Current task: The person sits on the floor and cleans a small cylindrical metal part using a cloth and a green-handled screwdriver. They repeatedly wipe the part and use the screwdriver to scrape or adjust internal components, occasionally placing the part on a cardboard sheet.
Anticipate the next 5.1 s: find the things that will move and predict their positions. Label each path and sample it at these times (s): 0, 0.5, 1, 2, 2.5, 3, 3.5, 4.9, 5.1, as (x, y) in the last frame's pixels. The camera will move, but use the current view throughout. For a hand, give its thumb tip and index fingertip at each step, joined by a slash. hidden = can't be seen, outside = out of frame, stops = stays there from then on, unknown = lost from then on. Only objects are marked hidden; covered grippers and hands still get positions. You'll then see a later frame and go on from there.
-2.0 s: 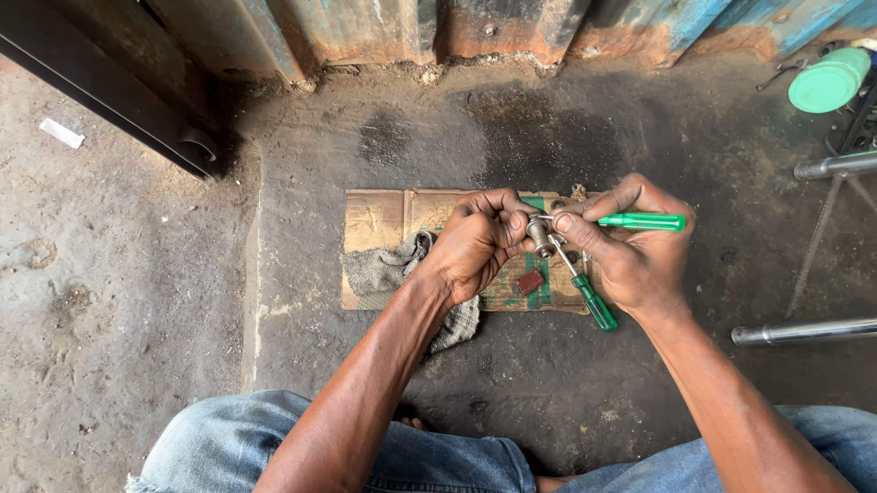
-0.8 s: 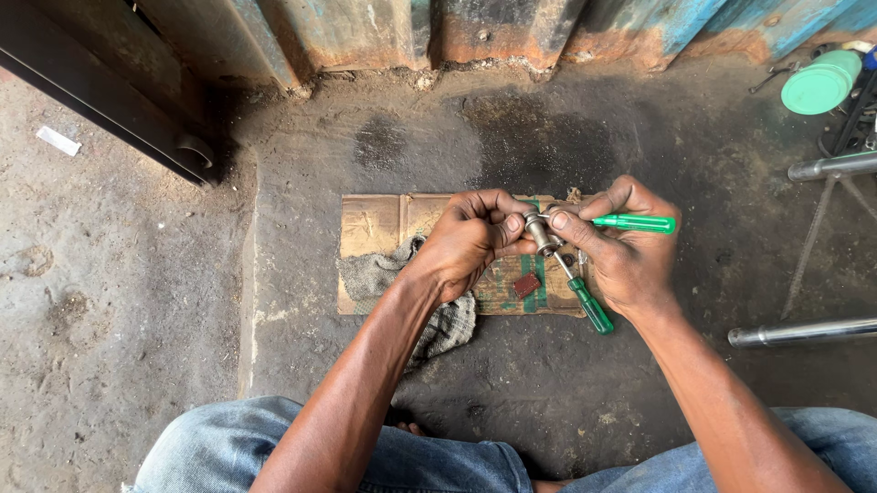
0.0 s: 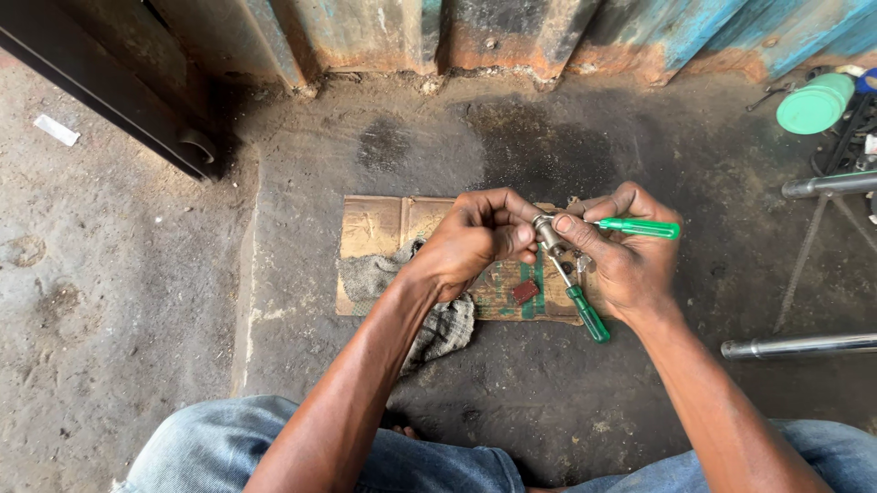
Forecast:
green-handled screwdriver: (612, 225) (615, 227) (615, 229) (637, 201) (619, 202) (618, 214) stops
left hand: (535, 229)/(538, 226) (544, 236)/(541, 230) (538, 233)/(538, 228) (525, 218)/(535, 199) (535, 226)/(543, 213) (541, 228)/(544, 219) (541, 226)/(545, 222) (545, 227)/(550, 223) (547, 228)/(552, 225)
right hand: (567, 219)/(592, 220) (569, 220)/(593, 223) (569, 219)/(595, 223) (612, 187)/(624, 175) (587, 199)/(607, 191) (581, 205)/(600, 215) (584, 210)/(607, 220) (589, 208)/(614, 209) (577, 210)/(598, 210)

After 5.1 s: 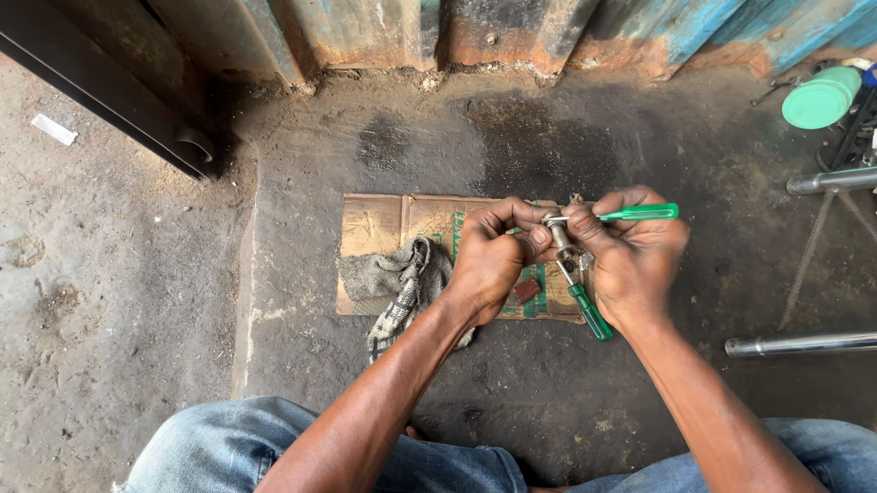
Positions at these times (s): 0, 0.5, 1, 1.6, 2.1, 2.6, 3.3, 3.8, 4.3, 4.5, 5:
left hand: (547, 227)/(552, 223) (548, 228)/(549, 229) (543, 225)/(552, 220) (542, 225)/(548, 224) (547, 224)/(551, 228) (541, 226)/(546, 229) (551, 232)/(560, 204) (541, 233)/(547, 232) stops

